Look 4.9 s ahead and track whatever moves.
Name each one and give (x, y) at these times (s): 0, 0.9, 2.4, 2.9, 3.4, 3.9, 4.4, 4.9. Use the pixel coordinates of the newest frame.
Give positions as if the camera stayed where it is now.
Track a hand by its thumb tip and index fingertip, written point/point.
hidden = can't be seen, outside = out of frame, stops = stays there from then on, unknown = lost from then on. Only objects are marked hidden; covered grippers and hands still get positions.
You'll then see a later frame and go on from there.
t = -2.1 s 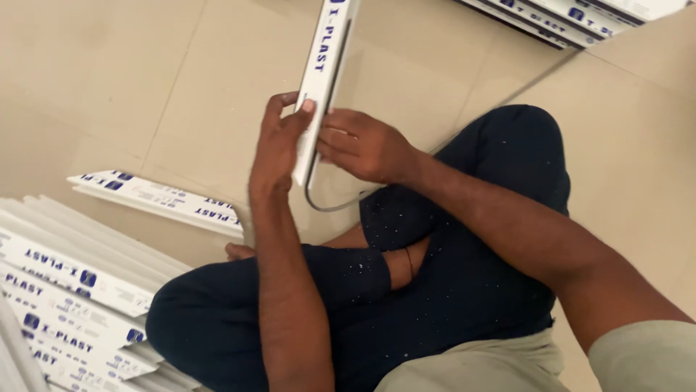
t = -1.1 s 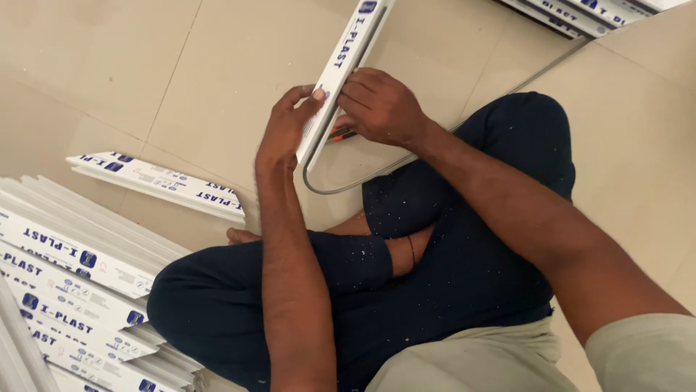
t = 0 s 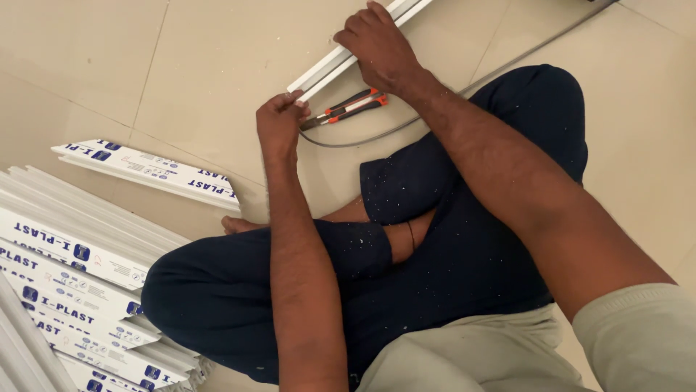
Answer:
white I-PLAST PVC profile: (364, 46) (345, 60) (345, 60) (376, 36) (384, 31) (370, 48) (259, 53) (155, 125)
orange and black utility knife: (346, 110) (345, 102) (307, 142) (321, 126) stops
long grey sealing strip: (408, 123) (399, 96) (465, 92) (465, 92) (465, 92) (465, 92) (465, 92) (421, 119)
left hand: (300, 103)/(302, 94) (294, 99)/(284, 95) (302, 86)/(279, 83) (336, 94)/(324, 81) (321, 96)/(323, 64) (320, 89)/(281, 43) (297, 77)/(245, 51) (136, 113)/(156, 105)
right hand: (366, 49)/(338, 38) (387, 90)/(383, 71) (351, 114)/(336, 103) (347, 85)/(338, 76) (344, 87)/(347, 75) (349, 71)/(341, 39) (318, 72)/(311, 43) (300, 122)/(305, 120)

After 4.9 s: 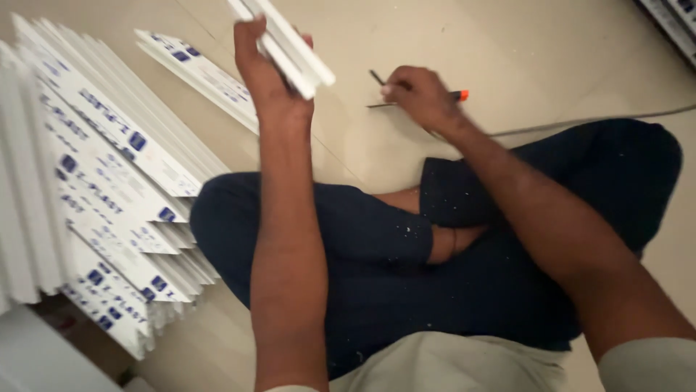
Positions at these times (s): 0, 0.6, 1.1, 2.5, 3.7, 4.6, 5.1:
white I-PLAST PVC profile: (281, 38) (324, 46) (322, 30) (336, 45) (405, 45) (431, 41) (447, 32)
long grey sealing strip: (495, 134) (445, 61) (506, 126) (507, 125) (382, 184) (454, 172) (454, 164)
left hand: (256, 19)/(273, 19) (289, 6)/(307, 16) (309, 3)/(308, 3) (309, 8)/outside (390, 41)/(393, 61) (398, 50)/(404, 61) (403, 50)/(411, 62)
right hand: (390, 91)/(394, 91) (436, 61)/(436, 67) (393, 124)/(398, 122) (389, 119)/(400, 113) (391, 150)/(382, 137) (408, 111)/(421, 82) (405, 121)/(434, 62)

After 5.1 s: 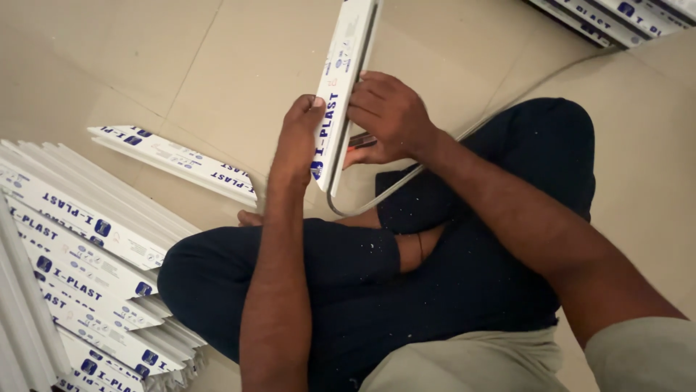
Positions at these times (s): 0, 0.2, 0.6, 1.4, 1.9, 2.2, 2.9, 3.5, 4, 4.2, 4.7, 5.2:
white I-PLAST PVC profile: (346, 78) (342, 77) (371, 55) (384, 60) (388, 57) (373, 59) (378, 44) stops
orange and black utility knife: (362, 139) (362, 139) (362, 139) (362, 139) (362, 139) (362, 139) (354, 145) (331, 113) (310, 121) (310, 118) (321, 113) (355, 124)
long grey sealing strip: (408, 177) (410, 182) (415, 164) (466, 112) (473, 111) (486, 112) (479, 92) (491, 88) (484, 86) (490, 83) (462, 84) (466, 76)
left hand: (319, 99)/(332, 106) (317, 100)/(329, 107) (305, 104)/(316, 97) (322, 126)/(317, 98) (323, 127)/(318, 101) (330, 117)/(316, 111) (311, 124)/(305, 113) (309, 115)/(305, 118) (306, 108)/(309, 115) (305, 109)/(307, 119) (295, 111)/(298, 120) (302, 94)/(283, 88)
right hand: (335, 164)/(343, 107) (335, 161)/(343, 109) (370, 90)/(351, 72) (367, 89)/(361, 81) (366, 97)/(367, 90) (363, 116)/(354, 100) (378, 132)/(380, 117) (361, 112)/(364, 95) (338, 112)/(322, 109) (330, 109)/(320, 103) (338, 107)/(323, 101) (375, 103)/(367, 103)

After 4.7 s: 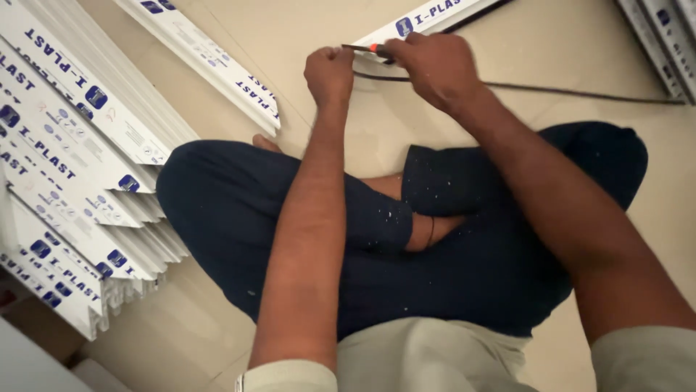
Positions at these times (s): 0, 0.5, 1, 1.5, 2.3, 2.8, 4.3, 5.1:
white I-PLAST PVC profile: (430, 19) (430, 19) (434, 24) (420, 21) (438, 27) (389, 10) outside hidden
white I-PLAST PVC profile: (201, 57) (201, 57) (201, 57) (201, 57) (201, 57) (201, 57) (201, 57) (165, 45)
orange and black utility knife: (386, 52) (406, 81) (411, 89) stops
long grey sealing strip: (506, 86) (514, 79) (514, 79) (514, 79) (514, 79) (514, 79) (514, 79) (450, 96)
left hand: (343, 48)/(340, 60) (359, 32)/(341, 18) (375, 41)/(388, 21) (378, 36)/(379, 5) (385, 34)/outside (363, 26)/(329, 16) outside (249, 62)/(204, 92)
right hand: (399, 56)/(386, 44) (432, 68)/(422, 65) (413, 43)/(415, 36) (411, 40)/(435, 22) (435, 25)/(445, 4) (427, 38)/outside outside (323, 64)/(326, 61)

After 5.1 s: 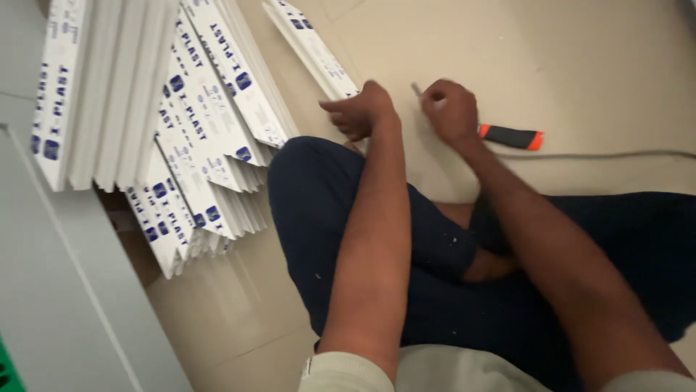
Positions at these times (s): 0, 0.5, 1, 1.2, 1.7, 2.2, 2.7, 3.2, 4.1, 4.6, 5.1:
white I-PLAST PVC profile: (315, 57) (364, 58) (454, 44) (480, 51) (485, 56) (484, 57) (478, 54) (497, 65) (574, 81) (582, 83) (585, 105)
long grey sealing strip: (544, 156) (587, 184) (627, 183) (628, 182) (629, 182) (628, 180) (632, 177) (608, 191) (511, 204) (519, 204) (511, 205)
left hand: (366, 83)/(321, 99) (411, 54)/(407, 52) (480, 46)/(420, 18) (500, 46)/(435, 18) (499, 51)/(432, 22) (497, 47)/(430, 23) (486, 48)/(427, 26) (493, 38)/(461, 8) (531, 84)/(542, 70) (533, 90)/(542, 81) (510, 95)/(516, 91)
right hand: (430, 99)/(433, 98) (614, 107)/(619, 104) (510, 138)/(519, 138) (511, 135)/(520, 135) (516, 126)/(524, 127) (515, 123)/(522, 123) (508, 136)/(515, 129) (498, 120)/(495, 133) (528, 131)/(542, 117) (528, 130)/(553, 106) (546, 123)/(549, 103)

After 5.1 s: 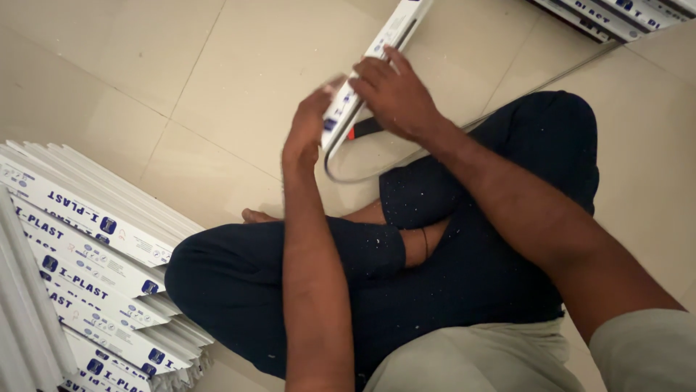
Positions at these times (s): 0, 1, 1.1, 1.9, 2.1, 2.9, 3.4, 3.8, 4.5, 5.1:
white I-PLAST PVC profile: (375, 63) (393, 54) (393, 53) (363, 49) (363, 49) (363, 49) (363, 49) (363, 49) (363, 49) (384, 34)
orange and black utility knife: (365, 127) (365, 127) (365, 127) (380, 104) (389, 68) (356, 89) (345, 93) (327, 92) (321, 105) (356, 123)
long grey sealing strip: (391, 170) (407, 139) (408, 138) (471, 100) (488, 74) (457, 87) (463, 83) (455, 86) (447, 87) (459, 95)
left hand: (323, 87)/(332, 77) (334, 113)/(330, 87) (334, 113)/(330, 87) (313, 103)/(297, 90) (313, 104)/(309, 100) (310, 102)/(312, 105) (314, 101)/(317, 106) (312, 95)/(316, 103) (300, 98)/(300, 104) (321, 98)/(320, 87)
right hand: (364, 92)/(352, 77) (367, 92)/(373, 83) (367, 92)/(374, 81) (397, 105)/(393, 92) (393, 97)/(397, 67) (361, 101)/(362, 86) (352, 105)/(344, 91) (337, 94)/(325, 91) (338, 108)/(322, 103) (361, 90)/(349, 71)

